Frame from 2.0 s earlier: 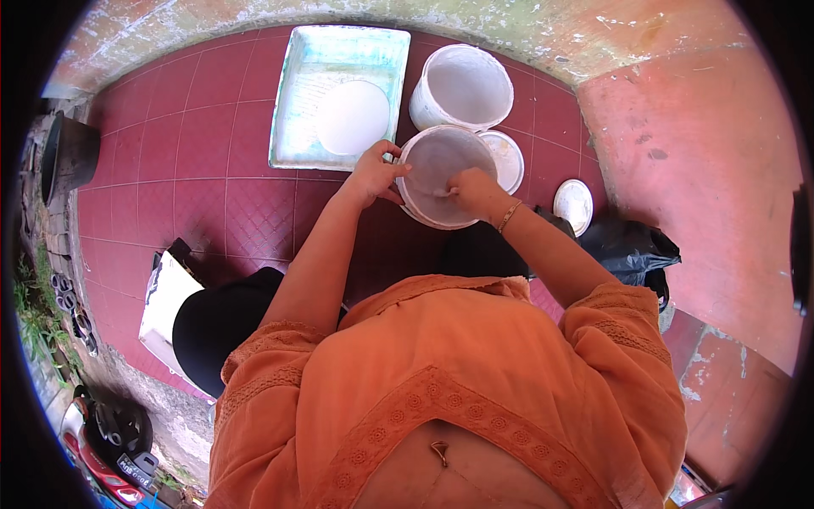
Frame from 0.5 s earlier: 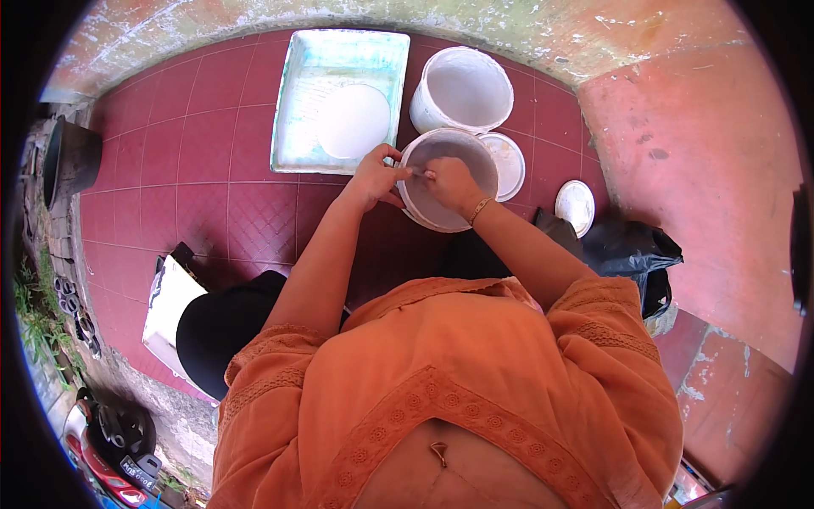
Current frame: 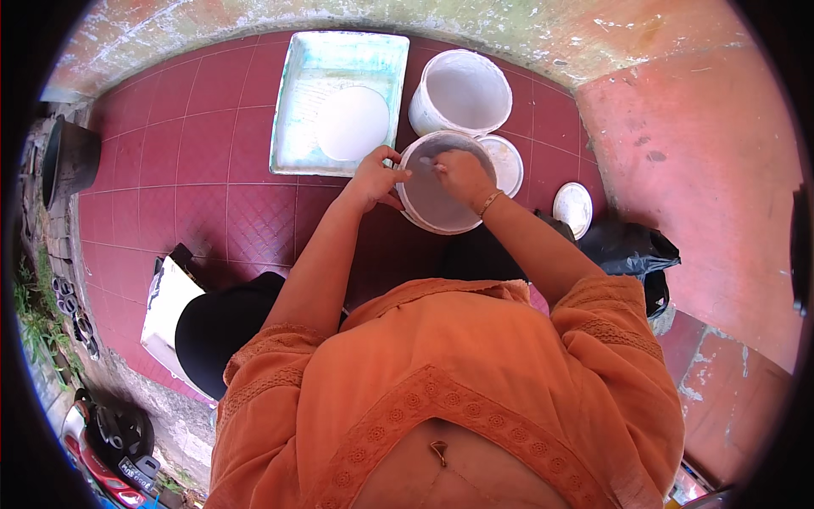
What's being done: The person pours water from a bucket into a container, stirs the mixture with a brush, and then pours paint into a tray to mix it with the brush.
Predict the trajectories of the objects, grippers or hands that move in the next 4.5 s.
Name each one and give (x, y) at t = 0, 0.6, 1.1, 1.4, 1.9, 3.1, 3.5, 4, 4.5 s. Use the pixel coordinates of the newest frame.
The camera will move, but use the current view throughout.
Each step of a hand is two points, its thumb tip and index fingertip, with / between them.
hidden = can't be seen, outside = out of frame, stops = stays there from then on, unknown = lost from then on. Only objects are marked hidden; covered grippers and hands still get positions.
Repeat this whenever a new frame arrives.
paintbrush: (432, 165) (425, 176) (451, 179) (418, 199) (443, 171) (449, 166) (418, 172) (420, 187) (420, 200)
right hand: (437, 169)/(437, 168) (428, 179)/(423, 177) (453, 182)/(457, 182) (416, 199)/(421, 201) (447, 181)/(448, 183) (449, 173)/(450, 172) (423, 172)/(426, 174) (422, 188)/(421, 187) (422, 198)/(426, 200)

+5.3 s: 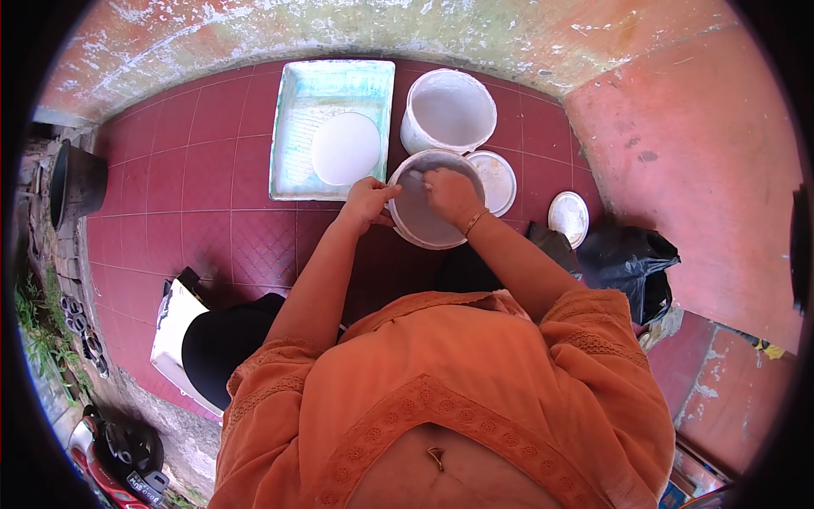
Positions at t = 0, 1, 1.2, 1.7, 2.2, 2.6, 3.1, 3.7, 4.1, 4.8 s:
paintbrush: (421, 179) (415, 201) (431, 177) (422, 177) (419, 180) (431, 218) (475, 187) (492, 180) (481, 197) (483, 204)
left hand: (401, 185)/(391, 192) (401, 186)/(392, 192) (401, 185)/(393, 191) (402, 185)/(393, 192) (400, 185)/(392, 192) (401, 184)/(392, 190) (402, 184)/(395, 190) (403, 184)/(395, 190) (406, 187)/(394, 191) (404, 207)/(390, 197)
right hand: (428, 186)/(428, 184) (415, 201)/(418, 202) (435, 183)/(437, 183) (427, 184)/(430, 181) (425, 186)/(427, 186) (433, 211)/(437, 213) (517, 180)/(508, 181) (549, 189)/(536, 181) (511, 197)/(505, 192) (498, 206)/(494, 201)

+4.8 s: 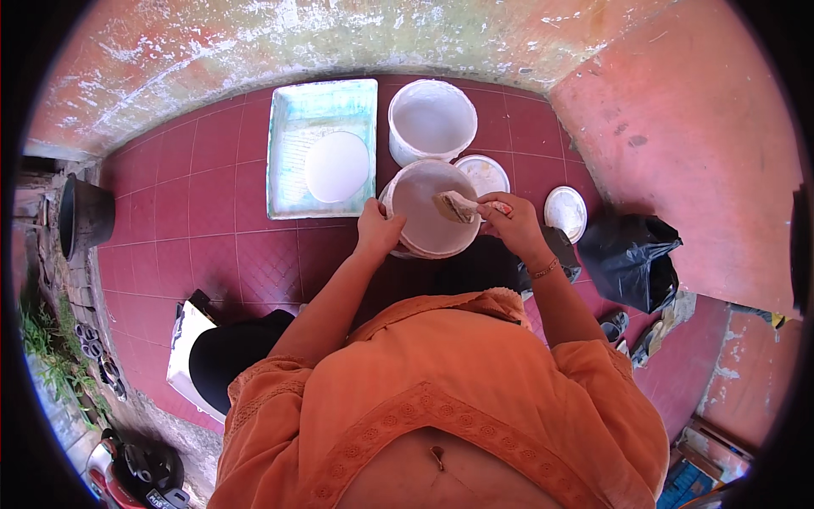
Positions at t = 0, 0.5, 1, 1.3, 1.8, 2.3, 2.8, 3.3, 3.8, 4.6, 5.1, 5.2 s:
white plastic paint bucket: (431, 209) (420, 192) (364, 148) (327, 139) (298, 117) (296, 141) (324, 136) (294, 175) (308, 157) (310, 131) (367, 120) (370, 117)
paintbrush: (467, 207) (466, 164) (371, 145) (297, 168) (294, 147) (280, 111) (336, 107) (280, 142) (278, 149) (303, 131) (459, 62) (480, 67)
left hand: (394, 218)/(380, 210) (371, 182)/(361, 166) (295, 157)/(285, 141) (261, 165)/(247, 155) (241, 159)/(223, 157) (239, 159)/(222, 155) (268, 139)/(253, 122) (256, 154)/(267, 133) (268, 140)/(279, 118) (271, 113)/(274, 93) (347, 65)/(353, 52) (358, 59)/(361, 53)
right hand: (482, 207)/(478, 203) (515, 162)/(504, 155) (374, 156)/(381, 154) (312, 174)/(313, 175) (295, 157)/(305, 151) (293, 124)/(291, 113) (336, 118)/(345, 109) (306, 158)/(298, 142) (292, 155)/(286, 147) (319, 142)/(324, 130) (478, 59)/(477, 56) (502, 65)/(500, 62)

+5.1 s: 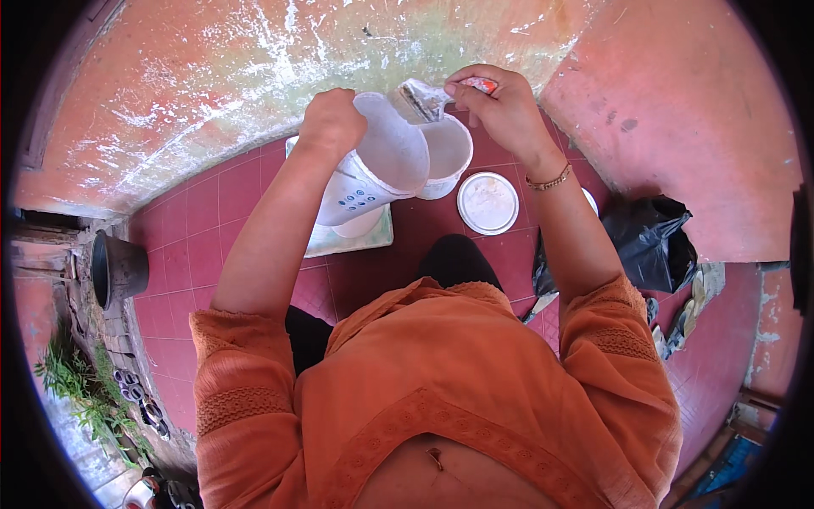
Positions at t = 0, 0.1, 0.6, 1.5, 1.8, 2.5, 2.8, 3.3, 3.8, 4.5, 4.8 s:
white plastic paint bucket: (373, 159) (374, 156) (372, 141) (367, 131) (368, 131) (381, 129) (382, 131) (360, 132) (370, 131) (279, 166) (229, 211)
paintbrush: (436, 97) (457, 96) (464, 124) (464, 136) (466, 138) (479, 143) (478, 146) (463, 144) (468, 145) (435, 138) (439, 147)
left hand: (346, 114)/(350, 101) (355, 107)/(357, 100) (388, 95)/(387, 95) (438, 100)/(434, 98) (446, 105)/(443, 99) (466, 117)/(460, 111) (466, 123)/(459, 110) (435, 105)/(434, 101) (455, 110)/(452, 108) (234, 191)/(228, 171) (205, 242)/(190, 234)
right hand: (450, 91)/(451, 88) (474, 90)/(473, 88) (480, 119)/(478, 121) (475, 132)/(475, 134) (471, 134)/(472, 136) (471, 140)/(473, 141) (470, 141)/(471, 141) (468, 143)/(471, 147) (466, 147)/(468, 148) (434, 136)/(443, 137) (436, 150)/(445, 150)

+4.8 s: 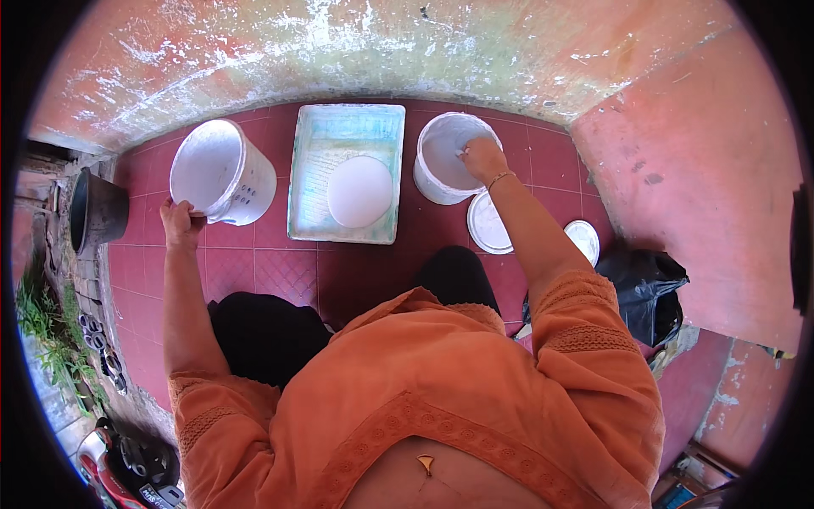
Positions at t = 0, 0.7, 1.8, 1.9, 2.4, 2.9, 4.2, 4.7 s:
white plastic paint bucket: (223, 173) (229, 231) (221, 227) stops
paintbrush: (463, 153) (463, 153) (447, 173) (442, 170) (465, 161) (440, 154) (441, 173) (427, 178)
left hand: (191, 204)/(177, 192) (208, 262)/(198, 254) (280, 192)/(272, 192) (279, 191)/(270, 192) (274, 187)/(261, 188) (284, 189)/(271, 188) (310, 186)/(300, 183) (433, 179)/(425, 195)
right hand: (459, 156)/(467, 157) (463, 147)/(471, 150) (443, 167)/(451, 172) (442, 164)/(448, 171) (465, 153)/(472, 155) (443, 148)/(447, 153) (437, 166)/(442, 174) (447, 171)/(453, 173)

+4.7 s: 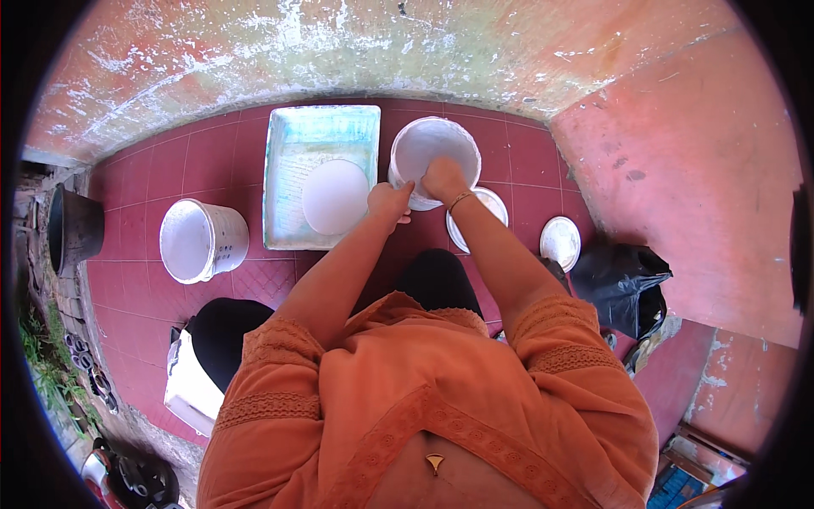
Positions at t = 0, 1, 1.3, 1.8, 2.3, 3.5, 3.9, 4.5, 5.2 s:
white plastic paint bucket: (434, 162) (395, 204) (396, 204) (399, 199) stops
paintbrush: (406, 180) (377, 193) (382, 191) (389, 188) (378, 203) (414, 197) (429, 190) (414, 201) (413, 207)
left hand: (412, 182)/(404, 198) (357, 224)/(347, 210) (370, 239)/(362, 233) (366, 223)/(358, 222) (364, 217)/(356, 215) stops
right hand: (426, 172)/(432, 174) (372, 197)/(377, 197) (395, 198)/(402, 196) (387, 191)/(392, 189) (379, 200)/(385, 204) (454, 187)/(449, 187) (483, 197)/(476, 186) (438, 207)/(437, 196) (411, 198)/(420, 198)

